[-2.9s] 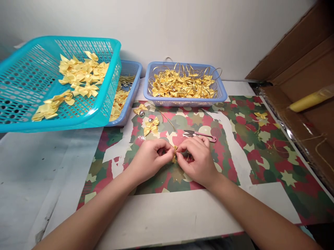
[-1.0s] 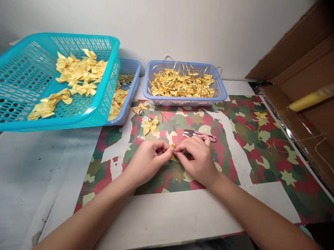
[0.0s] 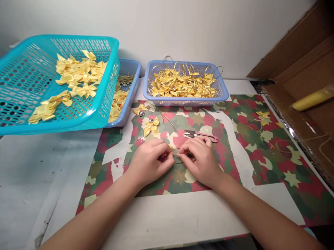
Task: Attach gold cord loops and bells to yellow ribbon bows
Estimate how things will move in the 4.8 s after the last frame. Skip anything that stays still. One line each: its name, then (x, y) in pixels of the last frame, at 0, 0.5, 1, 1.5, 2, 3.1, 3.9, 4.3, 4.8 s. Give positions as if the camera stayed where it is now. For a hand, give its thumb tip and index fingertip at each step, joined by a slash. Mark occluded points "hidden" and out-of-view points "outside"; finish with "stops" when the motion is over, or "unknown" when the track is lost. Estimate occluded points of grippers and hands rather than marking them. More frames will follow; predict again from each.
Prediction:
yellow ribbon bow with bell and gold cord: (170, 151) (167, 152) (167, 152) (165, 153) (166, 157) (167, 153) (167, 153) (168, 151) (172, 153)
left hand: (169, 153)/(169, 159) (172, 152)/(173, 156) (171, 152)/(174, 156) (169, 154)/(171, 158) (169, 146)/(172, 149) (168, 156)/(174, 154) (173, 154)/(174, 159) stops
right hand: (181, 151)/(183, 158) (182, 150)/(182, 156) (180, 149)/(181, 155) (181, 148)/(181, 155) (180, 149)/(180, 155) (179, 149)/(180, 154) (180, 148)/(181, 154) (181, 150)/(181, 151) (177, 150)/(176, 156)

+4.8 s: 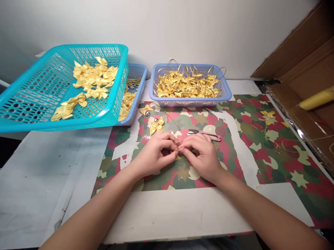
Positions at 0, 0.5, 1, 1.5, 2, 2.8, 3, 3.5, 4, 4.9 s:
yellow ribbon bow with bell and gold cord: (176, 150) (178, 152) (178, 150) (177, 153) (181, 152) (179, 149) (182, 153) (182, 155) (181, 148) (177, 152)
left hand: (178, 151)/(178, 157) (179, 151)/(179, 156) (175, 148)/(179, 145) (183, 153)/(183, 140) (185, 148)/(175, 139) (182, 149)/(184, 147) (184, 149)/(184, 152) (186, 150)/(189, 147) (181, 148)/(186, 146) (179, 148)/(180, 151)
right hand: (181, 147)/(180, 153) (183, 146)/(182, 152) (183, 147)/(181, 152) (184, 146)/(182, 150) (189, 146)/(188, 152) (187, 145)/(184, 151) (187, 144)/(184, 150) (187, 146)/(184, 152) stops

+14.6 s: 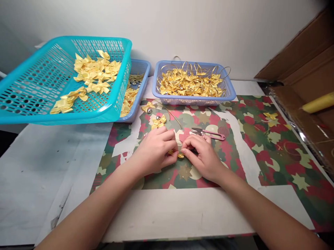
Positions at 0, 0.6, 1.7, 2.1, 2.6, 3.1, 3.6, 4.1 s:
left hand: (176, 150)/(172, 154) (179, 149)/(178, 153) (176, 150)/(175, 155) (179, 152)/(177, 155) (177, 151)/(175, 155) (177, 152)/(175, 157) (176, 153)/(173, 159) (176, 155)/(173, 161)
right hand: (183, 148)/(185, 154) (182, 147)/(184, 154) (183, 147)/(185, 152) (183, 147)/(185, 153) (180, 154)/(180, 150) (182, 147)/(184, 153) (183, 147)/(185, 153) (185, 146)/(185, 153)

